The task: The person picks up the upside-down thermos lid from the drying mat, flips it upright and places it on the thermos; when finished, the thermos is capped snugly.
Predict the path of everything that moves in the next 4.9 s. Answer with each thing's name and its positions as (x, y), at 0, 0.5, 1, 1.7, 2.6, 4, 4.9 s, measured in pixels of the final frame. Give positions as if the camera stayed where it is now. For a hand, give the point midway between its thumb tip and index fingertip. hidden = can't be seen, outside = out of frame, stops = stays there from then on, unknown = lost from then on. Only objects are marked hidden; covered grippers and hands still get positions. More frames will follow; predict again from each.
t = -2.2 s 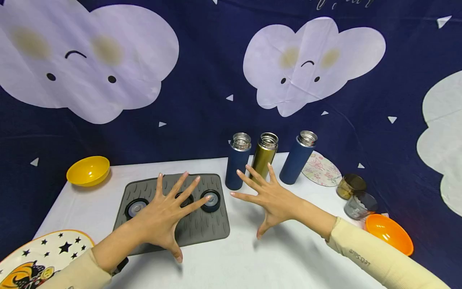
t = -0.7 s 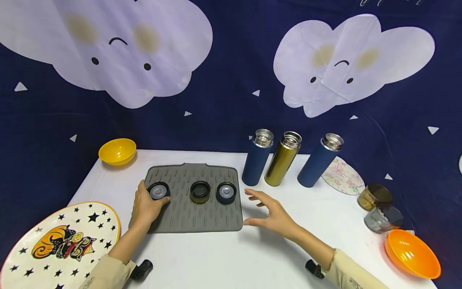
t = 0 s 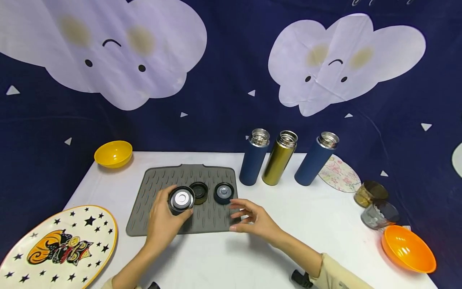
blue lid with steel top: (182, 199) (210, 215) (218, 222) (226, 220) (222, 235) (226, 171) (271, 169)
blue thermos bottle: (254, 158) (254, 158) (254, 158) (254, 158) (254, 158) (256, 160) (263, 200)
left hand: (183, 199) (214, 213) (222, 221) (225, 218) (235, 233) (235, 169) (280, 170)
right hand: (231, 214) (222, 218) (223, 222) (232, 223) (229, 248) (258, 152) (267, 190)

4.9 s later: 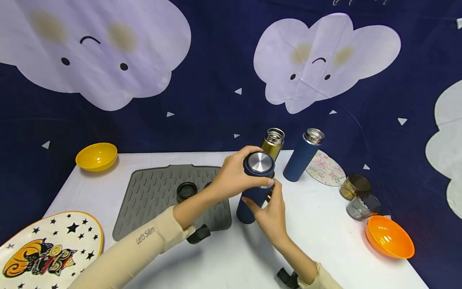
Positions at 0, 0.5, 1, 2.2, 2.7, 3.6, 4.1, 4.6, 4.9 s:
blue lid with steel top: (258, 166) (264, 171) (265, 170) (264, 171) (263, 172) (265, 170) (259, 178) (259, 175) (255, 159)
blue thermos bottle: (252, 197) (253, 200) (253, 198) (254, 198) (252, 199) (254, 198) (251, 201) (250, 201) (249, 183)
left hand: (268, 167) (272, 170) (264, 164) (265, 168) (266, 171) (269, 169) (264, 190) (261, 183) (221, 175)
right hand: (256, 188) (256, 189) (257, 189) (256, 188) (256, 187) (256, 187) (250, 193) (250, 190) (248, 174)

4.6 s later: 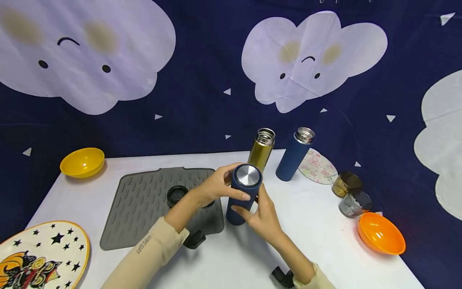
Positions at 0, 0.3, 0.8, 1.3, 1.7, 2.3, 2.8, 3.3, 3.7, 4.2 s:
blue lid with steel top: (247, 178) (244, 161) (235, 134) stops
gold thermos lid: (177, 195) (177, 195) (177, 195) (178, 196) (177, 194) (198, 216) (204, 225) (209, 219) (208, 222) (205, 230)
blue thermos bottle: (240, 204) (238, 188) (228, 161) (229, 154) stops
left hand: (252, 185) (210, 178) (175, 187) (181, 193) (181, 194) (204, 216) (210, 223) (208, 218) (210, 224) (216, 231)
right hand: (240, 192) (239, 176) (233, 149) (236, 152) (233, 176) (208, 216) (210, 226) (216, 223) (217, 228) (213, 243)

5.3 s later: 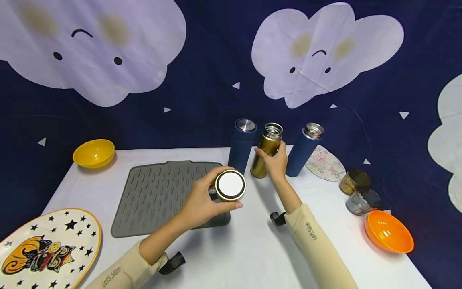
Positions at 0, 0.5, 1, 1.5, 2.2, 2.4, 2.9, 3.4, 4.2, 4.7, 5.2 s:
gold thermos lid: (230, 185) (229, 164) (251, 163) (264, 166) stops
gold thermos bottle: (266, 151) (258, 182) (255, 192) (255, 194) stops
left hand: (238, 187) (237, 165) (259, 165) (271, 167) (268, 163) (269, 164) (271, 167) stops
right hand: (267, 145) (258, 173) (255, 183) (255, 186) (255, 187) (255, 187) (254, 187) (258, 188) (255, 186) stops

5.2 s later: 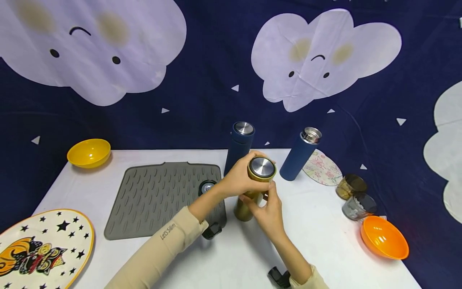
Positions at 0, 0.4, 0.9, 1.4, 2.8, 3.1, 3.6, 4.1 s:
gold thermos lid: (261, 170) (262, 170) (261, 170) (261, 170) (260, 170) (259, 170) (260, 170) (247, 196)
gold thermos bottle: (250, 199) (250, 199) (249, 199) (249, 199) (249, 197) (249, 198) (247, 202) (245, 214)
left hand: (271, 171) (265, 163) (267, 170) (264, 164) (264, 167) (262, 165) (267, 166) (256, 211)
right hand: (251, 189) (251, 189) (251, 190) (251, 189) (252, 189) (251, 190) (251, 191) (242, 208)

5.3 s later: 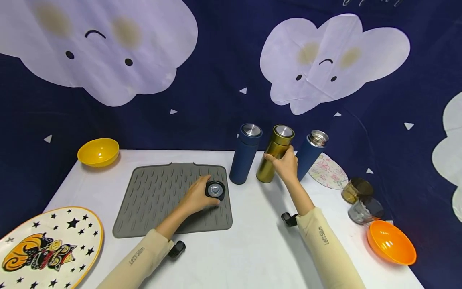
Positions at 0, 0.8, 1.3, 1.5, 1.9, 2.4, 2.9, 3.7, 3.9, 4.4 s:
blue lid with digital display: (215, 190) (216, 200) (220, 218) (220, 221) (221, 220) (216, 228) (217, 226) (217, 222) stops
left hand: (215, 188) (220, 200) (224, 218) (227, 221) (221, 216) (225, 230) (226, 228) (226, 224) stops
right hand: (276, 151) (247, 192) (225, 220) (226, 223) (227, 225) (225, 237) (228, 226) (311, 157) (310, 153) (305, 156)

